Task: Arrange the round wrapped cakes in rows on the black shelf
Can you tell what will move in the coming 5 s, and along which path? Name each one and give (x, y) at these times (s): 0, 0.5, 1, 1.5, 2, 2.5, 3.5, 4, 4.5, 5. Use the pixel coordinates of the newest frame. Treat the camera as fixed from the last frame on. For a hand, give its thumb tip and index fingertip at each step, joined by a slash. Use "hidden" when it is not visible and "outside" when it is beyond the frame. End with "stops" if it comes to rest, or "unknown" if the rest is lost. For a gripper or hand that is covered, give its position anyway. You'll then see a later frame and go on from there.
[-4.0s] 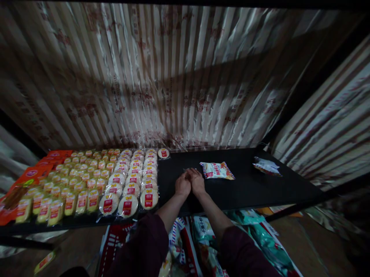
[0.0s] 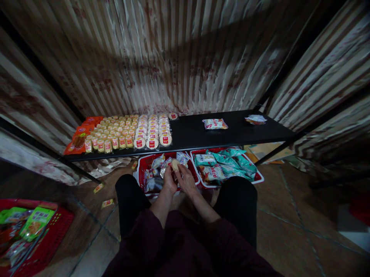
round wrapped cake with red label: (175, 165) (180, 166) (181, 165) (183, 162) (185, 155) (185, 151) (185, 144) (185, 140) (185, 137) (184, 136)
left hand: (170, 166)/(175, 166) (178, 169)/(177, 166) (178, 170)/(177, 167) (179, 166)/(177, 163) (180, 160)/(179, 157) (180, 155)/(179, 152) (178, 148)/(178, 145) (179, 144)/(180, 141) (180, 142)/(180, 139) (181, 138)/(181, 136)
right hand: (177, 171)/(178, 165) (181, 169)/(180, 164) (186, 167)/(184, 166) (189, 163)/(188, 161) (190, 157)/(188, 156) (191, 152)/(190, 151) (191, 146)/(190, 145) (191, 142)/(191, 142) (190, 140)/(190, 140) (189, 139)/(190, 138)

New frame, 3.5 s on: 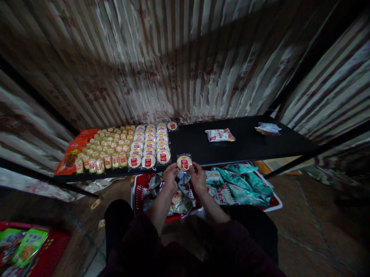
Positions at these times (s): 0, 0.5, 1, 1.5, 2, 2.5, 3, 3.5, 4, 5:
round wrapped cake with red label: (184, 163) (185, 158) (184, 155) (184, 153) (183, 147) (181, 145) (181, 142) (180, 140) (179, 137) (177, 132)
left hand: (177, 169)/(177, 165) (177, 164)/(178, 160) (179, 161)/(179, 156) (180, 155)/(180, 152) (181, 149)/(180, 146) (180, 147)/(181, 144) (181, 145)/(181, 141) (180, 142)/(181, 139) (178, 139)/(180, 136) (179, 133)/(177, 131)
right hand: (192, 166)/(191, 163) (192, 160)/(192, 158) (191, 158)/(191, 155) (190, 155)/(190, 153) (189, 149)/(189, 148) (187, 147)/(187, 146) (186, 144)/(186, 143) (184, 141)/(185, 141) (184, 139)/(184, 138) (182, 134)/(182, 133)

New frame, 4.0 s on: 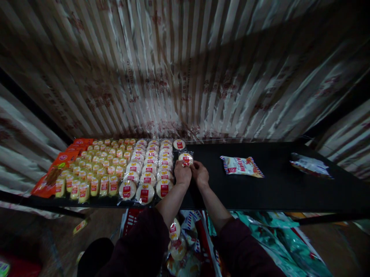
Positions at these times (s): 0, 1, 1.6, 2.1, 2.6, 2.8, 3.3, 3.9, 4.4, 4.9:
round wrapped cake with red label: (186, 160) (184, 152) (183, 148) (182, 148) (181, 147) stops
left hand: (185, 166)/(188, 162) (186, 157)/(184, 153) (186, 154)/(183, 150) unknown
right hand: (192, 165)/(192, 163) (189, 157)/(190, 155) (188, 153)/(189, 150) (187, 153)/(188, 149) (187, 152)/(188, 150) (187, 152)/(188, 149) (187, 150)/(188, 145) (188, 151)/(189, 147) (191, 160)/(190, 156) (190, 168)/(188, 167)

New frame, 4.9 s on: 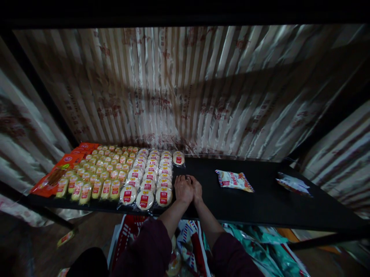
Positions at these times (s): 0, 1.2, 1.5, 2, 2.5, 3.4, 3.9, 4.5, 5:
round wrapped cake with red label: hidden hidden hidden (152, 259) (152, 259) (152, 255) (152, 256) (163, 252) (164, 253)
left hand: (187, 179)/(186, 177) (186, 195)/(188, 197) (185, 201)/(186, 203) (185, 213)/(188, 215) (184, 222)/(186, 221) (158, 255)/(156, 245) (157, 259)/(155, 248) (156, 251)/(156, 241) (158, 245)/(156, 240)
right hand: (188, 179)/(185, 177) (186, 194)/(184, 191) (186, 200)/(183, 196) (186, 211)/(183, 206) (185, 220)/(182, 213) (166, 254)/(161, 243) (162, 259)/(158, 246) (172, 252)/(170, 243) (172, 254)/(174, 239)

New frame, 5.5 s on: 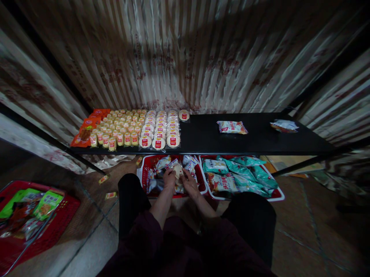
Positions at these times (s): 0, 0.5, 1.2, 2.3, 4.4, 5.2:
round wrapped cake with red label: (177, 171) (180, 170) (183, 172) (182, 169) (192, 157) (195, 149)
left hand: (175, 171)/(174, 169) (176, 170)/(179, 170) (178, 175)/(179, 177) (178, 167)/(177, 169) (184, 160)/(183, 159) (187, 154)/(186, 151)
right hand: (181, 175)/(181, 168) (181, 173)/(180, 170) (189, 169)/(184, 172) (189, 169)/(187, 170) (197, 160)/(195, 160) (200, 152)/(198, 153)

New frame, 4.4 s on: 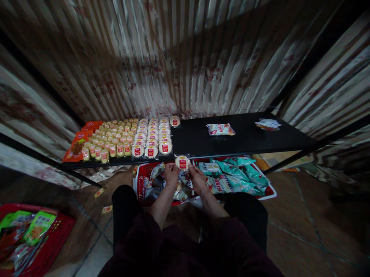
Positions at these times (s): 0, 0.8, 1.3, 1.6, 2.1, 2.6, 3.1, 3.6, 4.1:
round wrapped cake with red label: (183, 163) (185, 155) (185, 152) (185, 148) (184, 146) (184, 143) (184, 141) (184, 139) (183, 136)
left hand: (177, 167)/(175, 165) (179, 160)/(178, 157) (178, 157)/(178, 155) (178, 155)/(179, 152) (178, 152)/(178, 149) (179, 150)/(180, 145) (179, 149)/(180, 143) (181, 147)/(181, 141) (182, 144)/(181, 138)
right hand: (188, 165)/(187, 165) (191, 157)/(190, 158) (190, 152)/(190, 153) (191, 148)/(190, 149) (189, 146)/(188, 147) (189, 143)/(188, 144) (189, 142)/(188, 142) (189, 140)/(188, 141) (188, 137)/(188, 138)

